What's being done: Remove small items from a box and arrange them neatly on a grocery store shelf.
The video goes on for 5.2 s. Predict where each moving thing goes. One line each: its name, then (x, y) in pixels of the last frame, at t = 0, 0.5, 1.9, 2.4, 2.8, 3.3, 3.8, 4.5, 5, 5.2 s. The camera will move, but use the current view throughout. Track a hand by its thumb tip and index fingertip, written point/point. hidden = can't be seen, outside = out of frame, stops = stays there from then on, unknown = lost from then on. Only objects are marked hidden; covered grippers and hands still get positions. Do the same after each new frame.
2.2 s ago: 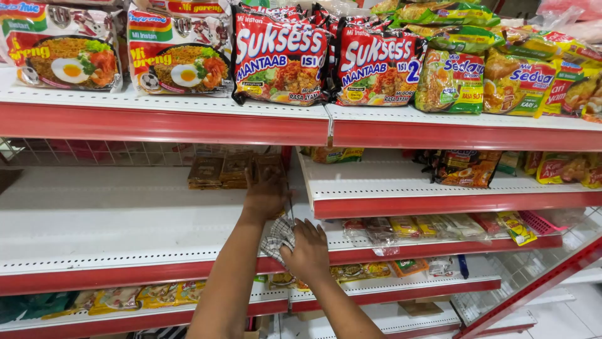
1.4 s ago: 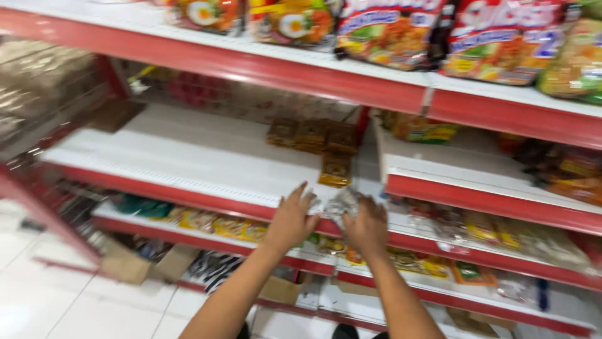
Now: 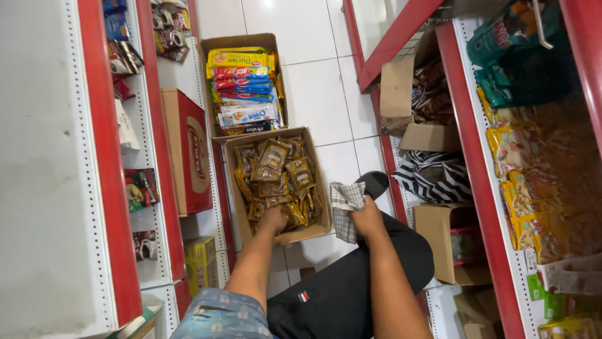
checkered cloth: (346, 207) (326, 207) (439, 318) outside outside outside outside outside outside outside
gold-brown sachet: hidden (288, 186) (390, 235) (387, 282) (375, 229) (512, 197) outside outside outside outside
left hand: (288, 216)/(283, 209) (301, 190)/(292, 188) (437, 253)/(456, 289) (467, 314)/outside (438, 257)/(441, 278) outside outside outside outside outside
right hand: (347, 211)/(353, 201) (325, 210)/(331, 200) outside/(442, 319) outside outside/(444, 337) outside outside outside outside outside

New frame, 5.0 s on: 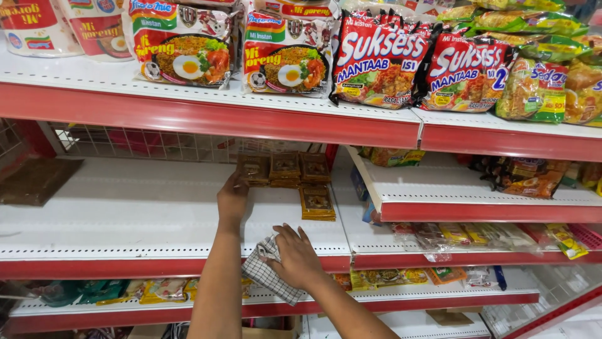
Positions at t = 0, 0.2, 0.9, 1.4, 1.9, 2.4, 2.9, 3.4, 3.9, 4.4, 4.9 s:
checkered cloth: (267, 267) (268, 267) (266, 264) (265, 262) (266, 257) (257, 260) (244, 288) outside outside outside outside
left hand: (244, 182)/(238, 171) (246, 183)/(237, 173) (255, 188)/(248, 172) (259, 189)/(244, 168) (261, 187)/(246, 165) (239, 226)/(240, 218) outside outside outside outside outside
right hand: (262, 259)/(278, 240) (262, 257)/(278, 238) (262, 256)/(277, 237) (261, 254)/(277, 236) (262, 251)/(276, 233) (249, 249)/(263, 222) (240, 277)/(247, 261) outside outside outside outside

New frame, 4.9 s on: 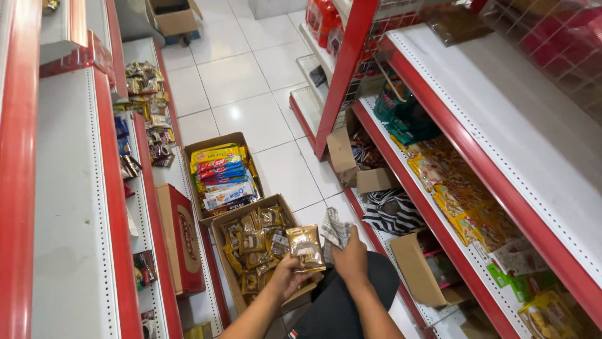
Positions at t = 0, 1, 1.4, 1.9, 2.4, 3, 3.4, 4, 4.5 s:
checkered cloth: (335, 233) outside outside outside outside outside outside outside outside
gold-brown sachet: (305, 249) outside outside (542, 338) outside outside outside outside outside
left hand: (301, 263)/(305, 244) (408, 296)/(419, 304) (452, 321)/outside (491, 306)/(473, 303) outside outside outside outside outside
right hand: (329, 241)/(344, 226) outside outside outside outside outside outside outside outside

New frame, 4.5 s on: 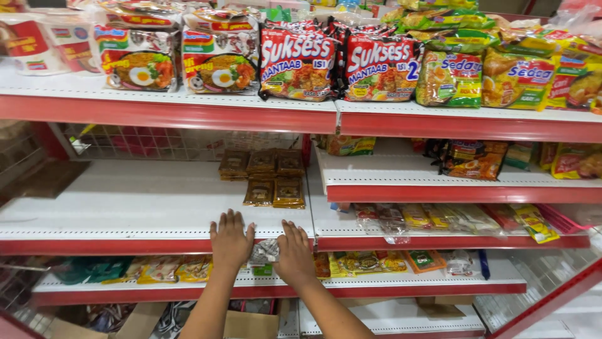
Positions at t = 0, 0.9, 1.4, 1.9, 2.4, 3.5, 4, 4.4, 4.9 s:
checkered cloth: (265, 251) outside outside outside outside outside outside outside outside
left hand: (251, 226)/(234, 212) outside outside outside outside outside outside outside outside
right hand: (275, 260)/(278, 241) outside outside outside outside outside outside outside outside

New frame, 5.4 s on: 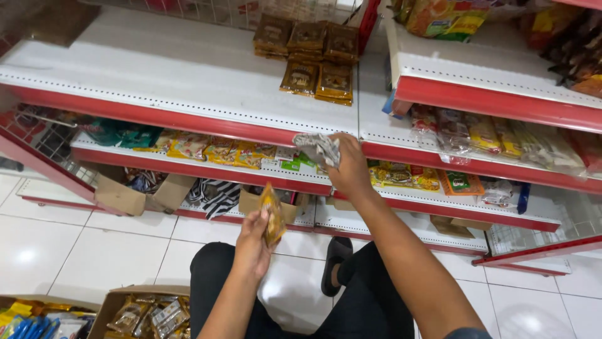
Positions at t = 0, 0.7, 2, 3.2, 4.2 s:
checkered cloth: (317, 148) (320, 143) (320, 140) hidden (150, 311)
gold-brown sachet: (272, 216) (292, 83) (300, 71) (300, 77) (300, 77)
left hand: (263, 214)/(263, 213) (293, 86)/(280, 63) (307, 88)/(290, 59) (157, 312)/(163, 311) outside
right hand: (326, 156)/(329, 141) (332, 140)/(343, 114) (330, 136)/(345, 111) unknown

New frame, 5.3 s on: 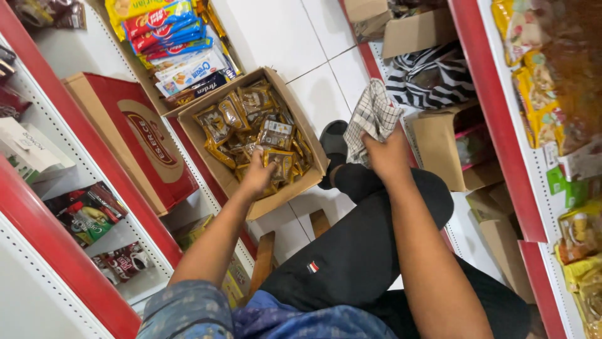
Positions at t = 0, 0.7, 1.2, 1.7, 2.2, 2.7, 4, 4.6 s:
checkered cloth: (370, 119) (441, 247) (472, 258) (469, 293) outside outside outside outside
gold-brown sachet: (277, 166) (447, 208) (469, 235) (492, 261) outside outside outside outside
left hand: (275, 164)/(269, 151) (405, 173)/(433, 175) (464, 221)/(489, 235) (476, 213)/(492, 238) outside outside outside outside
right hand: (361, 135)/(372, 127) (449, 257)/(451, 240) (464, 272)/(513, 249) (467, 292)/(492, 272) outside outside outside outside

